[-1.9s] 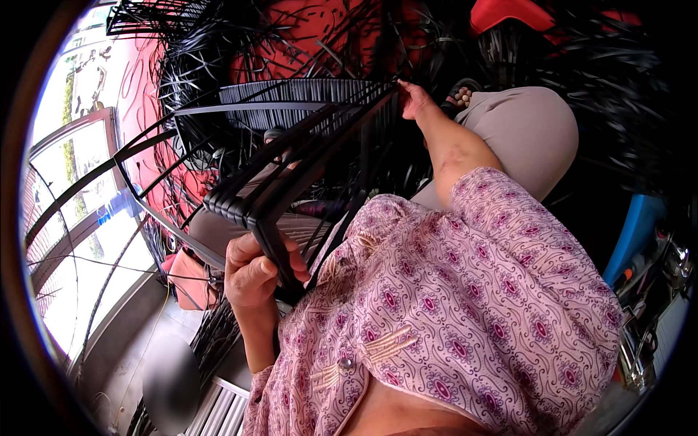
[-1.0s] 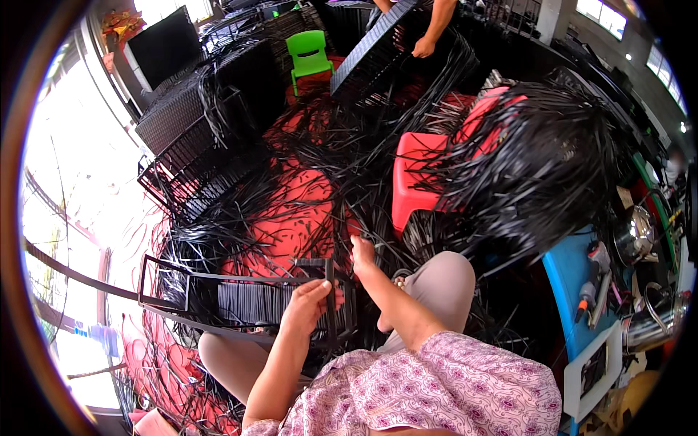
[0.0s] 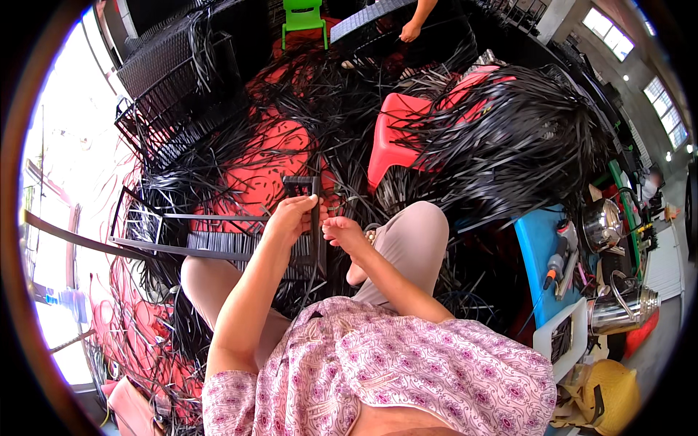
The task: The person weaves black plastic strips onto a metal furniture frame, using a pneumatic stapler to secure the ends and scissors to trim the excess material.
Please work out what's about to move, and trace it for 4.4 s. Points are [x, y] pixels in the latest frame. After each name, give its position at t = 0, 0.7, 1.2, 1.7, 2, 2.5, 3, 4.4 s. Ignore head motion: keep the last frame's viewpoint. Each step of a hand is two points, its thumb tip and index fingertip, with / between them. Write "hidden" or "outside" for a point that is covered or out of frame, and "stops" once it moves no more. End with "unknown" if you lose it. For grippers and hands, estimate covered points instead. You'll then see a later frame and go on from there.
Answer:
right hand: [324, 227]/[321, 225] [316, 245]/[310, 246] [316, 248]/[314, 251] [310, 248]/[311, 253] [310, 250]/[307, 248] stops

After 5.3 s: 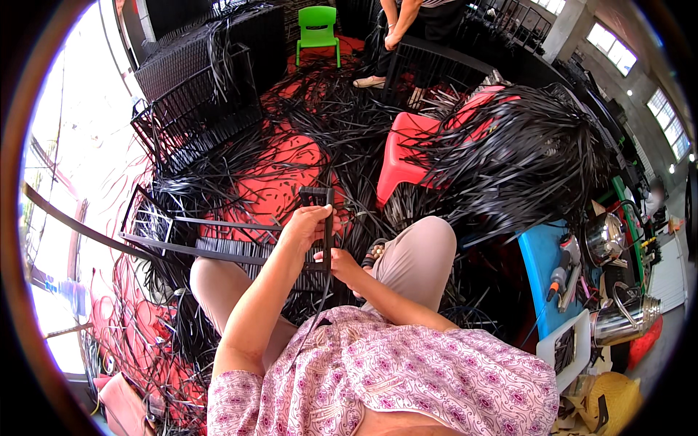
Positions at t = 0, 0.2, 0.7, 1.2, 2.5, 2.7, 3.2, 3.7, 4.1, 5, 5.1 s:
right hand: [318, 258]/[315, 260] [318, 259]/[315, 259] [321, 259]/[317, 261] [329, 257]/[327, 261] [327, 262]/[326, 266] [327, 263]/[325, 265] [326, 266]/[324, 267] [327, 266]/[323, 267] [326, 266]/[321, 268] [327, 266]/[326, 271] [326, 266]/[326, 271]

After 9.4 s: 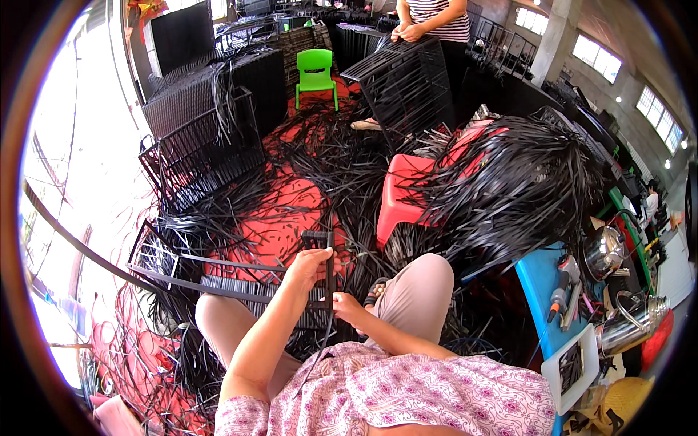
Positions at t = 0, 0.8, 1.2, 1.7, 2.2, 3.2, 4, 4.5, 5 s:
small dark snips: hidden hidden hidden hidden hidden [354, 264] [346, 274] stops
right hand: [326, 305]/[323, 307] [326, 304]/[323, 306] [326, 304]/[322, 305] [326, 305]/[322, 305] [327, 300]/[328, 299] [351, 272]/[357, 256] [342, 284]/[348, 268] stops

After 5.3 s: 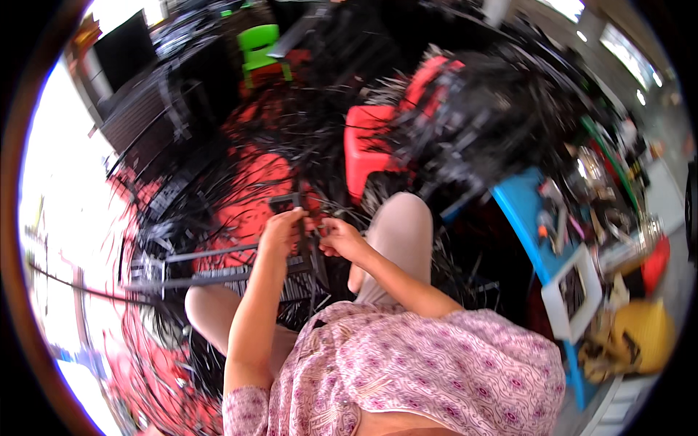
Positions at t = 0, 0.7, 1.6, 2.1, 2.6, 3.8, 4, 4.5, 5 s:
black metal furniture frame, partly woven: [224, 275] [234, 276] [236, 280] [235, 280] [234, 281] [233, 278] [232, 278] [234, 277] [237, 282]
long black plastic strip: [310, 259] [314, 275] [317, 281] [327, 275] [321, 280] [313, 200] [310, 210] [297, 283] [311, 280]
small dark snips: [323, 230] [437, 233] hidden hidden hidden hidden hidden hidden hidden
left hand: [297, 209]/[304, 214] [301, 212]/[308, 217] [301, 214]/[308, 217] [302, 214]/[310, 218] [275, 202]/[314, 217] [283, 207]/[314, 219] [283, 207]/[314, 219] [280, 202]/[314, 218] [299, 206]/[310, 215]
right hand: [323, 238]/[324, 220] [434, 234]/[438, 220] [343, 255]/[345, 262] [316, 265]/[325, 273] [309, 255]/[321, 264] [290, 161]/[289, 168] [287, 171]/[289, 183] [287, 270]/[298, 277] [303, 277]/[314, 290]

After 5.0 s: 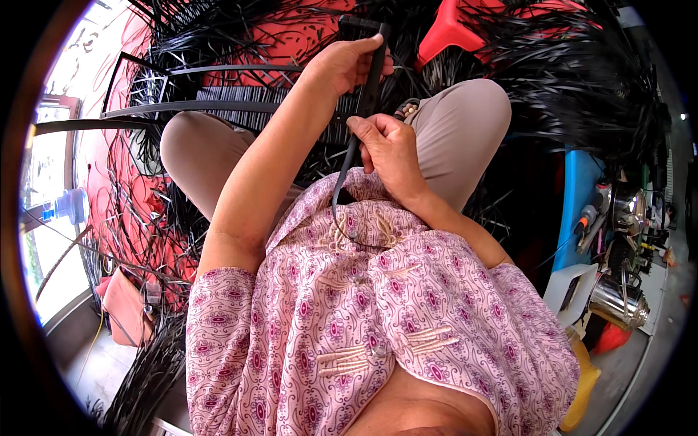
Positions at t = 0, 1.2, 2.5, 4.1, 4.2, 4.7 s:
black metal furniture frame, partly woven: [253, 104] [316, 88] [326, 66] [296, 66] [293, 69] [273, 81]
left hand: [379, 35]/[386, 52] [372, 36]/[377, 46] [363, 108]/[365, 114] [370, 96]/[373, 104] [370, 96]/[372, 102] [368, 86]/[371, 91]
right hand: [353, 121]/[360, 145] [349, 138]/[353, 152] [400, 48]/[393, 29] [390, 59]/[377, 46] [396, 47]/[382, 36] [377, 50]/[371, 51]

